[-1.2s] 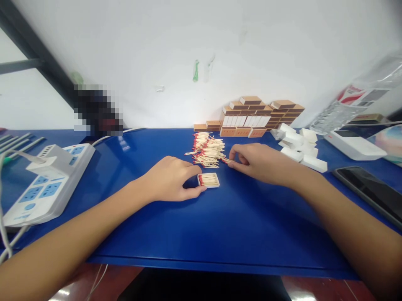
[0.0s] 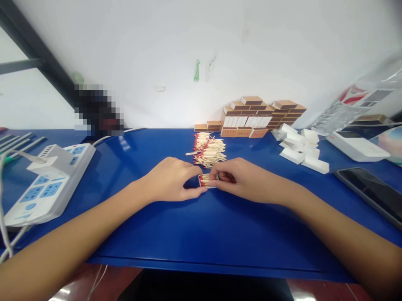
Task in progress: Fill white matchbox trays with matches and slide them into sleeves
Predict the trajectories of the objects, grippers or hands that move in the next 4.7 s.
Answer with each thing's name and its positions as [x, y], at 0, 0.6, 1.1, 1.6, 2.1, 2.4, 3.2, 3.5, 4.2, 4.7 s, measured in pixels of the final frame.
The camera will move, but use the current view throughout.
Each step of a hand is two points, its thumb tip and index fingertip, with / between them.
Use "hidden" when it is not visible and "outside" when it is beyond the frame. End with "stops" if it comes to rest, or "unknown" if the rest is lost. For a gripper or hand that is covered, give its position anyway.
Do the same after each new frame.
red-tipped matches: hidden [230, 162] [229, 165] [230, 165] [211, 180] [212, 180] hidden hidden hidden hidden
red-tipped match: hidden hidden hidden hidden hidden hidden [230, 165] [211, 178] [211, 179] hidden
right hand: [212, 183]/[218, 187] [229, 161]/[233, 165] [234, 164]/[239, 168] [233, 165]/[240, 169] [214, 182]/[222, 187] [216, 182]/[223, 187] [231, 166]/[237, 170] [215, 178]/[220, 182] [215, 179]/[219, 183] [221, 175]/[226, 178]

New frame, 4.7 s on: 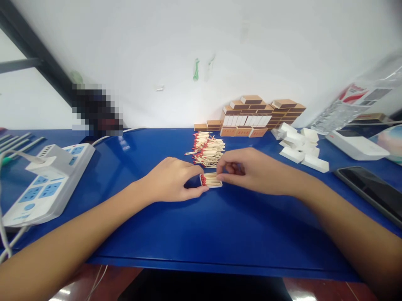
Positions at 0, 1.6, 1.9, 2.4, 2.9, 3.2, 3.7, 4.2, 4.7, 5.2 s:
white matchbox tray: [211, 180] [208, 171] [206, 159] [205, 152] hidden hidden hidden hidden hidden hidden
brown matchbox sleeve: [285, 102] [292, 95] [238, 133] [225, 144] [207, 166] [200, 135] [198, 121] stops
white matchbox tray: hidden hidden hidden hidden hidden hidden hidden [291, 138] [210, 182] [213, 183]
wooden matchstick: [220, 174] [230, 162] [230, 162] [230, 162] [230, 162] [230, 162] [230, 162] [230, 162] [228, 161] [225, 161]
left hand: [207, 188]/[198, 182] [203, 181]/[201, 170] [201, 169]/[196, 158] [202, 163]/[198, 148] [212, 188]/[204, 160] [196, 146]/[195, 131] [196, 123]/[195, 116] [181, 155]/[182, 149] [207, 193]/[203, 169] [210, 192]/[203, 182]
right hand: [220, 175]/[225, 178] [297, 89]/[304, 97] [247, 122]/[251, 135] [230, 141]/[236, 153] [216, 160]/[201, 152] [227, 148]/[220, 136] [235, 144]/[235, 149] [286, 140]/[296, 140] [212, 183]/[216, 187] [230, 160]/[234, 165]

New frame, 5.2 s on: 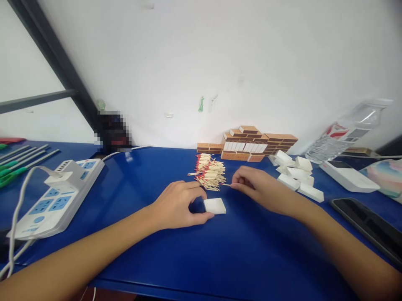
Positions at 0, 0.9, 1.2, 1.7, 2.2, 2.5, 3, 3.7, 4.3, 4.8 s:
white matchbox tray: [215, 206] [214, 207] [216, 209] [214, 206] [211, 209] [212, 212] [213, 218] [213, 214] [209, 211] [204, 203]
red-tipped matches: hidden [209, 186] [210, 188] [214, 202] [210, 208] [211, 213] [212, 221] hidden hidden hidden
red-tipped match: hidden hidden hidden hidden hidden hidden [218, 199] [213, 218] hidden hidden
red-tipped matches: hidden hidden hidden hidden hidden hidden hidden hidden [205, 185] [205, 203]
left hand: [212, 215]/[205, 204] [209, 214]/[214, 197] [209, 217]/[208, 204] [208, 215]/[207, 203] [208, 218]/[206, 207] [210, 221]/[208, 208] [207, 226]/[207, 212] [208, 225]/[202, 211] [204, 221]/[199, 209] [200, 212]/[195, 200]
right hand: [231, 185]/[235, 189] [214, 188]/[216, 188] [214, 188]/[217, 191] [221, 201]/[224, 205] [212, 213]/[221, 216] [211, 216]/[216, 222] [224, 196]/[223, 198] [214, 192]/[219, 198] [212, 186]/[214, 191] [212, 200]/[214, 202]

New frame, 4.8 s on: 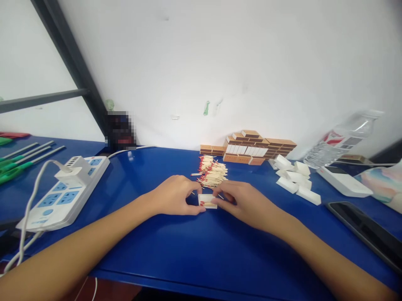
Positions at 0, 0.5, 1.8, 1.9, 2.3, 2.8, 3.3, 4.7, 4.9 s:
white matchbox tray: [208, 201] [207, 202] [206, 202] [208, 201] [207, 201] [207, 201] [196, 168] [206, 202] [205, 202]
red-tipped matches: hidden [213, 192] [207, 200] [208, 200] [207, 199] [208, 200] hidden hidden hidden
left hand: [204, 210]/[199, 198] [203, 211]/[199, 198] [204, 210]/[198, 199] [204, 211]/[198, 200] [204, 210]/[198, 199] [204, 211]/[198, 199] [191, 176]/[187, 166] [201, 209]/[198, 199] [200, 209]/[196, 198]
right hand: [216, 199]/[218, 200] [223, 193]/[227, 198] [215, 201]/[217, 207] [214, 199]/[216, 205] [215, 199]/[216, 201] [216, 198]/[218, 204] [208, 184]/[211, 189] [212, 191]/[214, 194] [213, 189]/[215, 192]

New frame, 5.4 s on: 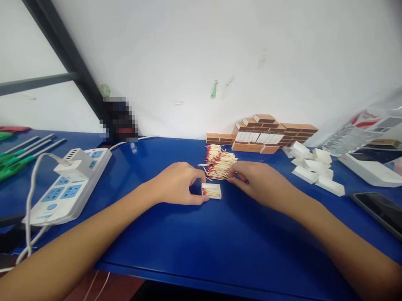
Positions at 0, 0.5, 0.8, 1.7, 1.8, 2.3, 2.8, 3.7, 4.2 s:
right hand: [232, 178]/[232, 181] [233, 179]/[235, 183] [230, 182]/[231, 184] [222, 181]/[222, 184] [222, 181]/[223, 183] [231, 178]/[234, 181] [222, 181]/[224, 184] [218, 190]/[220, 194] [225, 178]/[224, 180]

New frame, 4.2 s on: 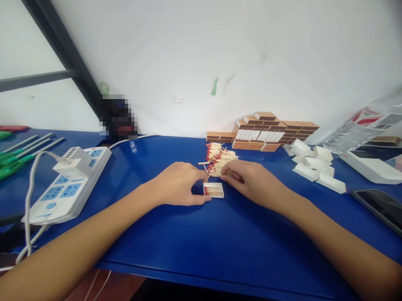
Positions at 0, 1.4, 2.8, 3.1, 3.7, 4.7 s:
red-tipped matches: [221, 176] [218, 183] [216, 183] [214, 184] stops
right hand: [225, 176]/[224, 178] [229, 184]/[232, 190] [227, 182]/[230, 189] [222, 185]/[223, 186] [221, 188]/[225, 189] [219, 185]/[219, 189]

